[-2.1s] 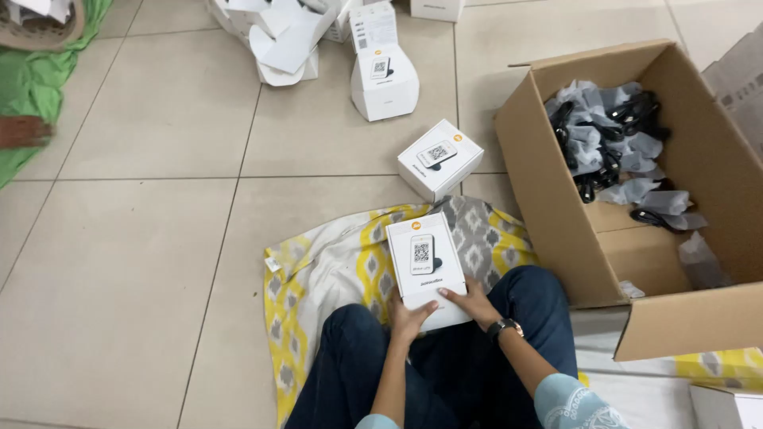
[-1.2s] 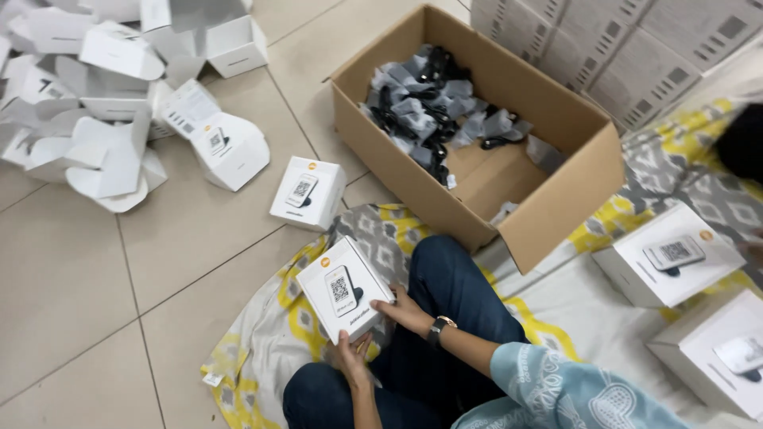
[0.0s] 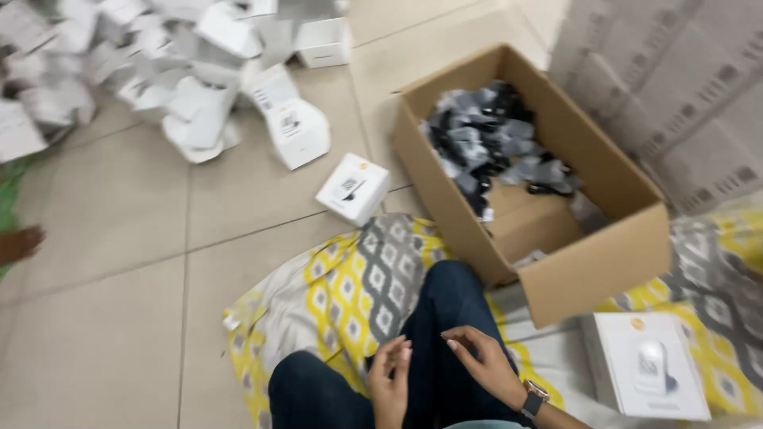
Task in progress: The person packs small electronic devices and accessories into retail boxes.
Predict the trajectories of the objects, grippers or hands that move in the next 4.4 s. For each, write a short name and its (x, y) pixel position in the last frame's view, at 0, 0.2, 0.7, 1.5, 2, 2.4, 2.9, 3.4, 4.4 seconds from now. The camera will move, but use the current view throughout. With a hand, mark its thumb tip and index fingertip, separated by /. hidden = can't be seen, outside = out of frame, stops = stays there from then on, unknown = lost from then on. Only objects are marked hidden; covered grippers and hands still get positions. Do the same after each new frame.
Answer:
left hand: (404, 352)/(402, 339) outside outside outside outside unknown
right hand: (451, 344)/(447, 334) (340, 370)/(335, 365) outside outside outside outside outside outside outside

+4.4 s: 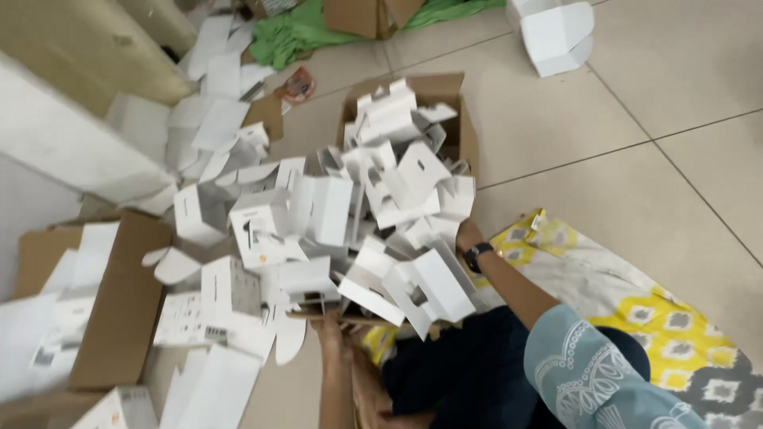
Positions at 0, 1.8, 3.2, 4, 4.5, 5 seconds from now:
white retail box with QR device picture: hidden outside outside (685, 406) (670, 426) outside
brown carton of white cardboard inserts: (384, 209) (399, 111) stops
left hand: (334, 310)/(327, 310) (597, 302)/(603, 276) (729, 358)/(714, 295) (598, 366)/(607, 348) (596, 416)/(599, 356) (589, 395)/(595, 349)
right hand: (441, 227)/(448, 228) outside unknown

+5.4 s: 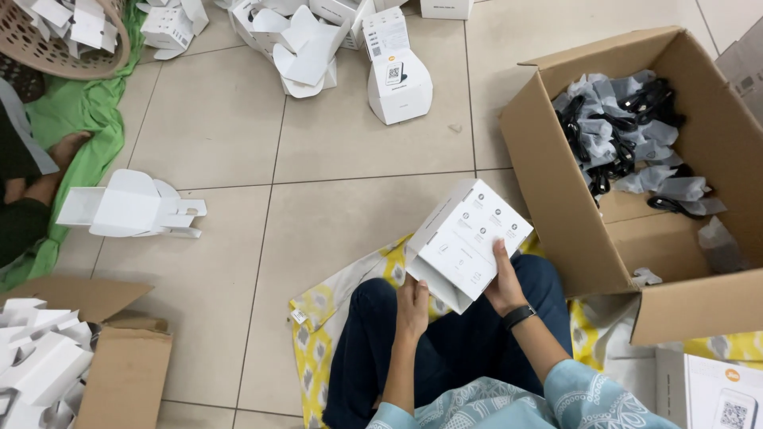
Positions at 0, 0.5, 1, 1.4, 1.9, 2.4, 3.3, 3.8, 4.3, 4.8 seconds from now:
white retail box with QR device picture: (469, 244) (443, 223) (455, 240) (471, 254) (453, 250) stops
left hand: (427, 280)/(420, 265) (423, 268)/(424, 245) (468, 273)/(471, 264) (468, 236)/(476, 231) (364, 337)/(361, 349) (388, 387)/(382, 378) unknown
right hand: (500, 242)/(476, 239) (469, 243)/(452, 247) (463, 298)/(466, 277) (461, 300)/(465, 275) (463, 310)/(455, 278) (470, 321)/(459, 285) (469, 323)/(460, 289) (467, 320)/(463, 290) (461, 329)/(464, 289) (462, 334)/(463, 288)

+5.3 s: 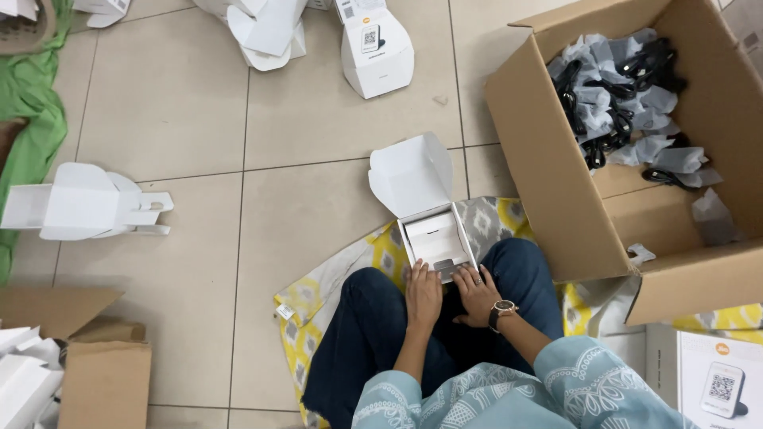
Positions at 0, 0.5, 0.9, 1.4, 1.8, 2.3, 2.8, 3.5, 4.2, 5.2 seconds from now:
left hand: (440, 275)/(434, 272) (445, 274)/(433, 273) (445, 273)/(432, 275) (445, 274)/(429, 265) (445, 275)/(428, 263) (445, 273)/(429, 265) (373, 262)/(382, 245) (445, 297)/(441, 276) (441, 286)/(424, 270) (496, 240)/(483, 228)
right hand: (456, 319)/(454, 272) (457, 318)/(454, 271) (458, 318)/(453, 270) (457, 319)/(454, 270) (457, 319)/(452, 270) (456, 321)/(451, 270) (456, 321)/(452, 269) (454, 300)/(454, 266) (474, 264)/(477, 236) (575, 226)/(594, 226)

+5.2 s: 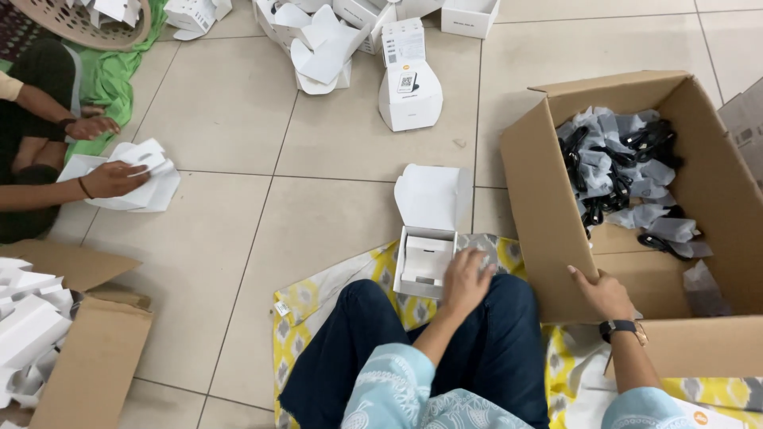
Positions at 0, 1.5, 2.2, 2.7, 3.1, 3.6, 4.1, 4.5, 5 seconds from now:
narrow folded white cardboard insert: hidden (358, 239) (157, 256) stops
left hand: (492, 266)/(482, 253) (369, 251)/(363, 218) (275, 251)/(243, 238) (593, 263)/(588, 246) (618, 256)/(577, 250) (605, 251)/(590, 249) (614, 244)/(604, 242) (604, 254)/(599, 254) (625, 257)/(603, 253)
right hand: (571, 270)/(590, 276) (566, 271)/(589, 279) (565, 272)/(592, 277) (571, 284)/(580, 285) (573, 297)/(570, 282) (575, 213)/(584, 213) (597, 218)/(594, 234) (585, 197)/(583, 206) (611, 191)/(615, 200)

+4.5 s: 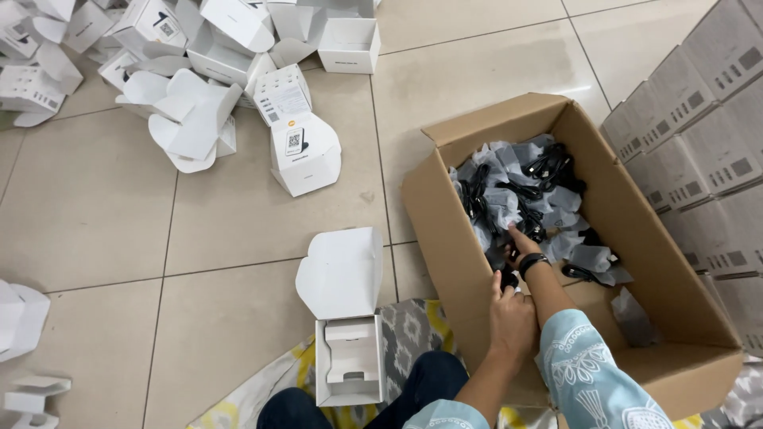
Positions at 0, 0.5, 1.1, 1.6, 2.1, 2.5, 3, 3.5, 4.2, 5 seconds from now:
wide folded white cardboard insert: hidden (191, 387) (191, 387) (213, 377) (272, 357) stops
coiled black cable: hidden (543, 239) (465, 363) (429, 384) (420, 388) (394, 401) (343, 365) stops
charger in translucent wrapper: hidden (525, 232) (437, 349) (407, 370) (386, 378) (337, 411) (317, 410) (357, 417) (322, 403) (352, 368)
left hand: (531, 310)/(526, 310) (550, 316)/(529, 310) (298, 351)/(261, 332) (208, 396)/(194, 367) (350, 400)/(345, 373) outside/(351, 417) outside/(327, 424) outside/(330, 408) (327, 418)/(309, 386) (354, 372)/(352, 342)
right hand: (508, 224)/(508, 233) (528, 229)/(533, 238) (440, 360)/(443, 362) (404, 384)/(413, 393) (392, 397)/(405, 403) (372, 419)/(370, 410) (355, 383)/(348, 382) outside/(361, 420) outside/(365, 408) (365, 427)/(371, 382)

